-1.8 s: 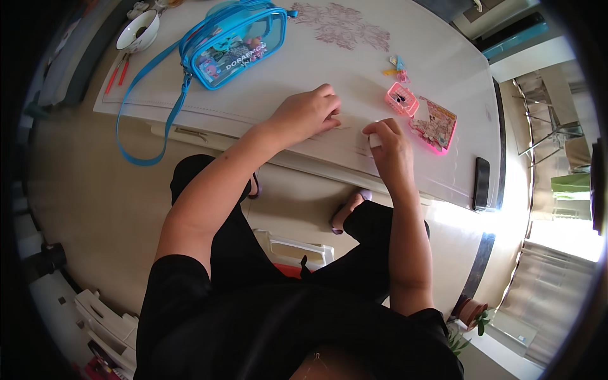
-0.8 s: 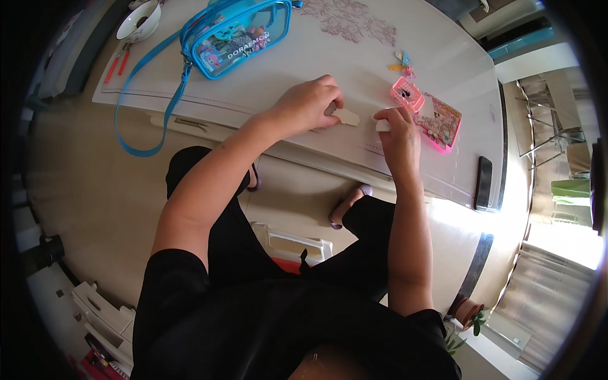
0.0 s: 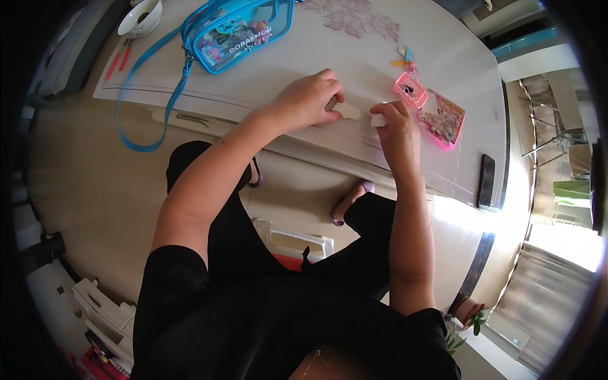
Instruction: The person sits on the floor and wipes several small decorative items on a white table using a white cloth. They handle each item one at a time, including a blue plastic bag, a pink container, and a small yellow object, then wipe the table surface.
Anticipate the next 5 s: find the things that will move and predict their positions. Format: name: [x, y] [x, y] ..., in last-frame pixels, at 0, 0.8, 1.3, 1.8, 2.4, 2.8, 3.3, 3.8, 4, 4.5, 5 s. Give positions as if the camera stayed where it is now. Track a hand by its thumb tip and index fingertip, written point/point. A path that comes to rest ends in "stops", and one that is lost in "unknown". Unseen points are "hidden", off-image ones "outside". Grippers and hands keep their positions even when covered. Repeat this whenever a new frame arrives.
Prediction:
small white cloth: [378, 120] [384, 125] [344, 112] [362, 114] [379, 129] [379, 134] [389, 145] [365, 128] [344, 132] [344, 130] [374, 118]
cream rectangular hair clip: [348, 111] [349, 110] [347, 111] [345, 111] [306, 76] outside hidden hidden hidden hidden hidden
blue triangular hair clip: [409, 54] [409, 54] [409, 54] [409, 54] [409, 54] [409, 54] [409, 54] [409, 54] [409, 54] [394, 52] [338, 107]
left hand: [334, 116]/[336, 101] [336, 113]/[337, 100] [331, 110]/[334, 99] [332, 115]/[336, 102] [290, 84]/[292, 66] outside outside [390, 43]/[405, 42] [392, 53]/[403, 46] [391, 48]/[394, 41] [323, 94]/[322, 89]
right hand: [383, 125]/[376, 111] [385, 133]/[380, 119] [352, 116]/[343, 103] [369, 120]/[361, 107] [384, 135]/[376, 122] [384, 141]/[378, 129] [394, 153]/[390, 140] [372, 130]/[366, 122] [355, 133]/[350, 127] [352, 131]/[350, 126] [377, 126]/[373, 111]

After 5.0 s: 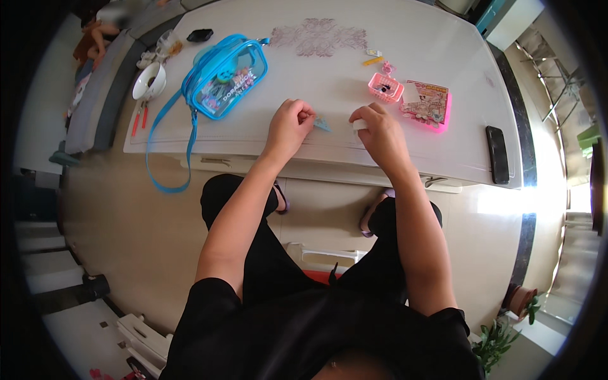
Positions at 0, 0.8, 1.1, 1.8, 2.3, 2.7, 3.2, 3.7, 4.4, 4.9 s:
small white cloth: [359, 125] [323, 126] [334, 135] [336, 135] [347, 136] [344, 141] [370, 134] [365, 135] [372, 134] [345, 135]
blue triangular hair clip: [321, 124] [316, 130] [315, 132] [322, 141] [331, 138] [333, 139] [335, 139] [337, 144] [336, 138] [336, 137]
left hand: [312, 117]/[309, 113] [311, 143]/[312, 126] [314, 148]/[315, 131] [320, 161]/[321, 148] [322, 162]/[323, 141] [323, 160]/[324, 145] [323, 160]/[325, 140] [328, 164]/[328, 148] [337, 143]/[343, 129] [327, 151]/[331, 142]
right hand: [364, 132]/[356, 120] [330, 132]/[321, 120] [341, 140]/[331, 129] [342, 140]/[332, 128] [352, 140]/[343, 131] [350, 145]/[340, 134] [375, 140]/[368, 129] [369, 142]/[361, 130] [374, 142]/[363, 128] [355, 140]/[344, 128]

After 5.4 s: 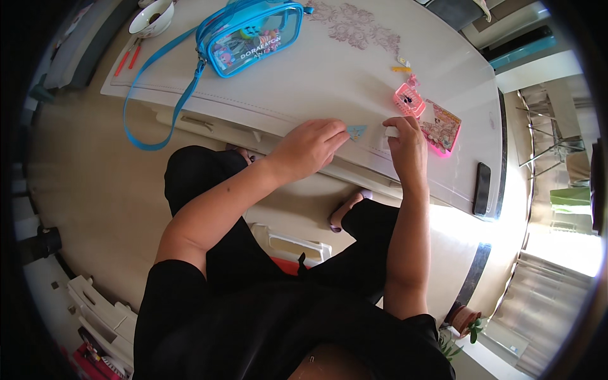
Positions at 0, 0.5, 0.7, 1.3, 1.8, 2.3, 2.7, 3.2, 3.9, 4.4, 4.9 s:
small white cloth: [390, 132] [371, 138] [393, 137] [392, 132] [397, 141] [388, 136] [345, 131] [376, 128] [382, 134] [389, 125] [386, 131]
blue triangular hair clip: [355, 131] [354, 130] [356, 130] [356, 130] [345, 148] [346, 125] [346, 126] [347, 126] [345, 122] [354, 123] [353, 127]
left hand: [330, 148]/[347, 136] [327, 150]/[345, 139] [327, 149]/[347, 138] [332, 157]/[348, 141] [333, 157]/[337, 149] [340, 126]/[340, 109] [329, 145]/[335, 136] [330, 144]/[334, 138] [330, 148]/[337, 138] [342, 153]/[349, 133] [347, 158]/[357, 130]
right hand: [394, 140]/[388, 123] [375, 144]/[368, 130] [397, 144]/[391, 129] [397, 139]/[391, 123] [400, 148]/[395, 133] [391, 143]/[385, 130] [349, 138]/[345, 124] [376, 137]/[373, 122] [385, 142]/[380, 127] [391, 133]/[388, 119] [387, 139]/[384, 123]

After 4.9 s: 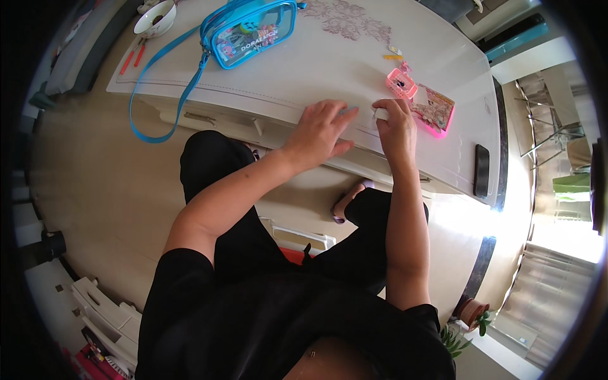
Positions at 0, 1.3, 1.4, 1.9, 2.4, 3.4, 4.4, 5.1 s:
small white cloth: [381, 114] [359, 109] [351, 117] [365, 134] [350, 130] [391, 121] [371, 117] [359, 119]
blue triangular hair clip: [349, 111] [345, 114] [347, 116] [353, 124] [353, 123] [355, 122] [353, 118] [350, 121]
left hand: [345, 142]/[352, 114] [343, 132]/[345, 100] [339, 133]/[344, 107] [336, 136]/[347, 111] [337, 145]/[345, 109] [335, 146]/[345, 113] [338, 159]/[353, 126] [335, 159]/[349, 129]
right hand: [383, 122]/[379, 107] [362, 118]/[355, 105] [358, 122]/[350, 111] [369, 140]/[359, 127] [358, 134]/[348, 122] [391, 129]/[387, 115] [373, 124]/[368, 110] [362, 125]/[354, 111]

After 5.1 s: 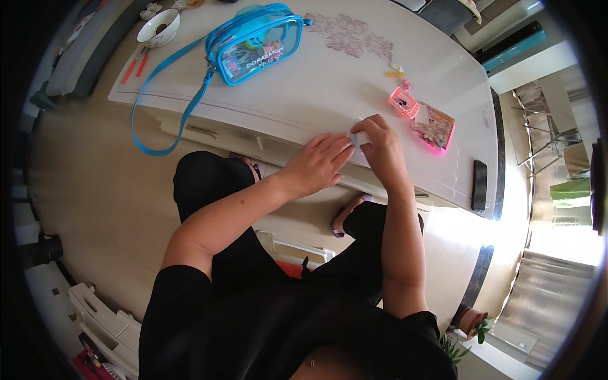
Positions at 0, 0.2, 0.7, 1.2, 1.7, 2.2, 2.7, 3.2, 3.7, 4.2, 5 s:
small white cloth: [362, 138] [363, 131] [395, 141] [397, 142] [353, 133] [388, 131] [364, 125] [401, 119] [371, 130] [363, 145] [365, 142]
blue triangular hair clip: [353, 140] [357, 140] [356, 156] [355, 125] [356, 126] [357, 127] [351, 125] stops
left hand: [337, 176]/[353, 147] [339, 176]/[353, 148] [343, 159]/[347, 156] [351, 118]/[354, 113] [335, 148]/[343, 139] [337, 150]/[348, 138] [342, 154]/[351, 137] [341, 125]/[355, 116] [342, 142]/[350, 136] [336, 146]/[345, 140] [338, 142]/[343, 141]
right hand: [365, 143]/[358, 130] [365, 138]/[359, 125] [396, 149]/[393, 136] [398, 149]/[395, 135] [358, 137]/[354, 125] [388, 137]/[385, 126] [369, 131]/[361, 118] [400, 122]/[411, 92] [375, 138]/[370, 123] [368, 151]/[359, 138] [370, 149]/[364, 137]

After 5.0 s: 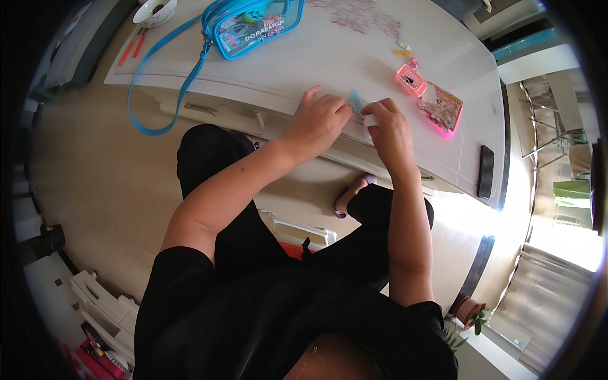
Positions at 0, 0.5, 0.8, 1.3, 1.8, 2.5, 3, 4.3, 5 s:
small white cloth: [370, 120] [361, 108] [364, 93] [364, 116] [361, 114] [367, 122] [381, 142] [369, 116] [365, 117]
left hand: [341, 118]/[346, 117] [338, 126]/[348, 117] [339, 127]/[348, 117] [340, 127]/[346, 120] [338, 125]/[345, 118] [336, 128]/[345, 119] [345, 135]/[356, 114] outside [353, 1]/outside
right hand: [374, 127]/[368, 114] [367, 115]/[358, 100] [368, 99]/[361, 86] [370, 122]/[361, 110] [368, 120]/[359, 105] [371, 127]/[362, 112] [384, 146]/[374, 134] [375, 123]/[364, 109] [370, 121]/[366, 111]

